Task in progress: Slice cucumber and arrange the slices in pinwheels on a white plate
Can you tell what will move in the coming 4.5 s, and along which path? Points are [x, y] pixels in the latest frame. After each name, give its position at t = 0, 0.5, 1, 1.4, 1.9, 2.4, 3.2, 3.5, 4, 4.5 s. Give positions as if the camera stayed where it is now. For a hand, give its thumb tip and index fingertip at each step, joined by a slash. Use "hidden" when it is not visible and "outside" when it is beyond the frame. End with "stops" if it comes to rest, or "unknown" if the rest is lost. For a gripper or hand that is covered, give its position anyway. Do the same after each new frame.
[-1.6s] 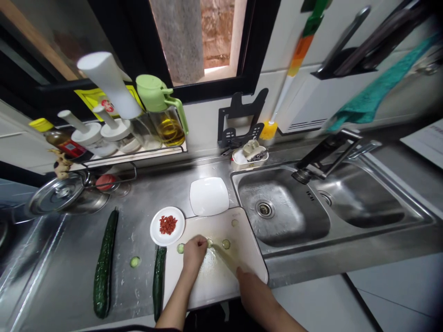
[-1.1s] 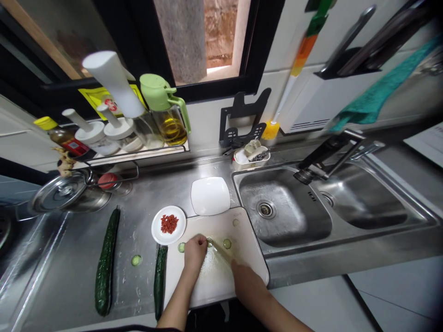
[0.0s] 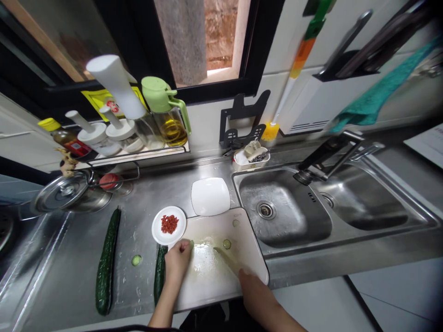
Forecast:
black-handled kitchen knife: [230, 263] [230, 263] [234, 265] [236, 265] [236, 264] [232, 266] [223, 265] [219, 265] [218, 265] [226, 272]
thin cucumber slice: [191, 243] [184, 247] stops
thin cucumber slice: [227, 243] [227, 243] [227, 243] [229, 244] [228, 243] [209, 246] [207, 250] [207, 249] [207, 249] [203, 249]
left hand: [191, 244]/[192, 246] [181, 247]/[183, 245] [225, 242]/[227, 240] [228, 244]/[231, 243] [227, 243]/[232, 244] [205, 245]/[209, 246] [203, 251]/[206, 251] [202, 251]/[205, 251] [203, 251]/[206, 251] [201, 248]/[201, 254]

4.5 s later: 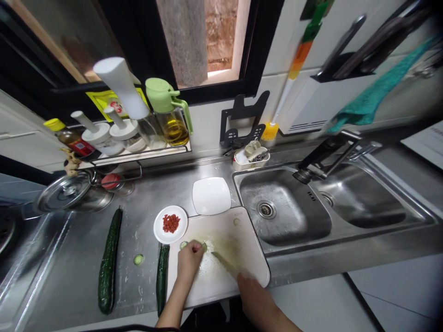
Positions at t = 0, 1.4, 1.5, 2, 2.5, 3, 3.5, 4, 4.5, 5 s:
black-handled kitchen knife: [228, 267] [246, 232] [246, 231] [245, 226] [237, 228] stops
square white plate: [211, 196] [211, 196] [211, 196] [211, 196] [211, 196] [213, 196] [218, 228] [219, 239] stops
thin cucumber slice: [204, 247] [184, 245] stops
left hand: [203, 246]/[203, 253] [183, 250]/[182, 245] [184, 250]/[182, 245] [184, 249]/[182, 244] [201, 214]/[195, 212] [203, 210]/[199, 208] [207, 246]/[203, 240] [208, 258]/[205, 252] [201, 254]/[194, 249] [184, 248]/[183, 244]
right hand: [253, 293]/[239, 280] [257, 259]/[251, 241] [256, 257]/[250, 240] [253, 254]/[247, 240] [238, 209]/[238, 205] [236, 201]/[232, 199] [242, 237]/[241, 227] [242, 248]/[243, 236] stops

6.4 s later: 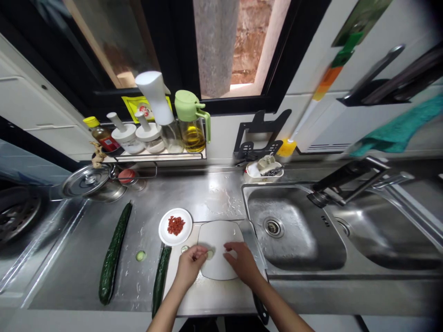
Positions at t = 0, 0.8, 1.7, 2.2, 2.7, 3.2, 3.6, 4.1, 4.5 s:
thin cucumber slice: [210, 254] [214, 251] [222, 235] [221, 228] stops
left hand: [209, 253]/[208, 253] [214, 244]/[215, 254] [219, 232]/[223, 231] [220, 224]/[222, 222] [219, 225]/[220, 224] [219, 226]/[220, 224] [216, 226]/[218, 224] [183, 253]/[182, 247] [181, 253]/[185, 251]
right hand: [229, 253]/[227, 247] [223, 252]/[221, 254] [228, 237]/[227, 238] [228, 230]/[225, 231] [227, 230]/[224, 232] [227, 232]/[224, 232] [229, 232]/[226, 234] [234, 254]/[231, 257] [235, 259]/[230, 263]

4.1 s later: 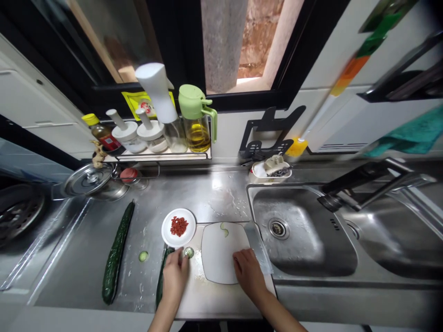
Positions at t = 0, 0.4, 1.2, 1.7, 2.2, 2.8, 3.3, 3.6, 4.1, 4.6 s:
thin cucumber slice: [189, 253] [189, 252] [189, 252] [189, 252] [197, 253] [210, 254] [219, 255] [225, 252] [224, 234] [224, 229]
right hand: [239, 258]/[235, 261] [239, 263]/[234, 267] [238, 265]/[235, 270] [238, 266]/[235, 271] [230, 257]/[227, 263] [222, 256]/[217, 254] [225, 254]/[224, 256] [230, 251]/[229, 253] [233, 233]/[231, 236] [230, 224]/[229, 229]

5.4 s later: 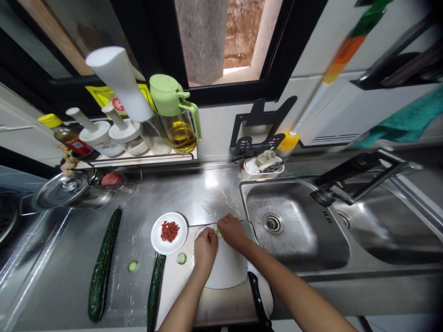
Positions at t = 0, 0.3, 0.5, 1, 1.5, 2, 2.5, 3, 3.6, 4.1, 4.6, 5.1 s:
thin cucumber slice: [181, 258] [181, 258] [181, 258] [181, 258] [181, 258] [181, 258] [180, 258] [210, 268] [221, 269] [232, 256] [237, 250] [237, 250]
left hand: [215, 235]/[218, 235] [215, 235]/[218, 233] [215, 236]/[216, 232] [206, 241]/[207, 239] [187, 256]/[188, 255] [179, 262]/[179, 255] [179, 262]/[180, 259] [211, 266]/[210, 265] [220, 266]/[222, 264] [231, 261]/[229, 259] [233, 254]/[237, 255] [233, 253]/[236, 252]
right hand: [222, 227]/[223, 230] [222, 228]/[222, 230] [223, 227]/[223, 229] [225, 226]/[224, 229] [233, 222]/[231, 224] [231, 257]/[229, 260] [229, 266]/[226, 271] [215, 266]/[213, 267] [226, 269]/[224, 271] [242, 256]/[239, 256] [245, 246]/[244, 250] [245, 246]/[244, 249]

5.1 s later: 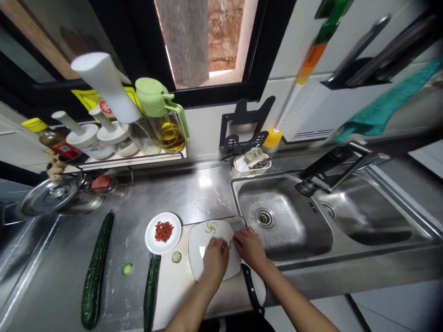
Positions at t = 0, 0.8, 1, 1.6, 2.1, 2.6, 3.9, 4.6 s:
thin cucumber slice: [176, 257] [176, 257] [176, 257] [176, 256] [175, 257] [175, 256] [223, 261] [228, 248]
left hand: [227, 247]/[230, 246] [226, 247]/[229, 247] [223, 248]/[227, 248] [175, 260]/[175, 255] [173, 259]/[175, 258] [171, 260]/[174, 256] [224, 256]/[222, 252] [227, 245]/[229, 246]
right hand: [238, 239]/[236, 242] [239, 252]/[233, 244] [240, 252]/[233, 244] [234, 263]/[229, 262] [232, 269]/[227, 269] [232, 270]/[230, 275] [230, 261]/[228, 262] [237, 254]/[233, 253]

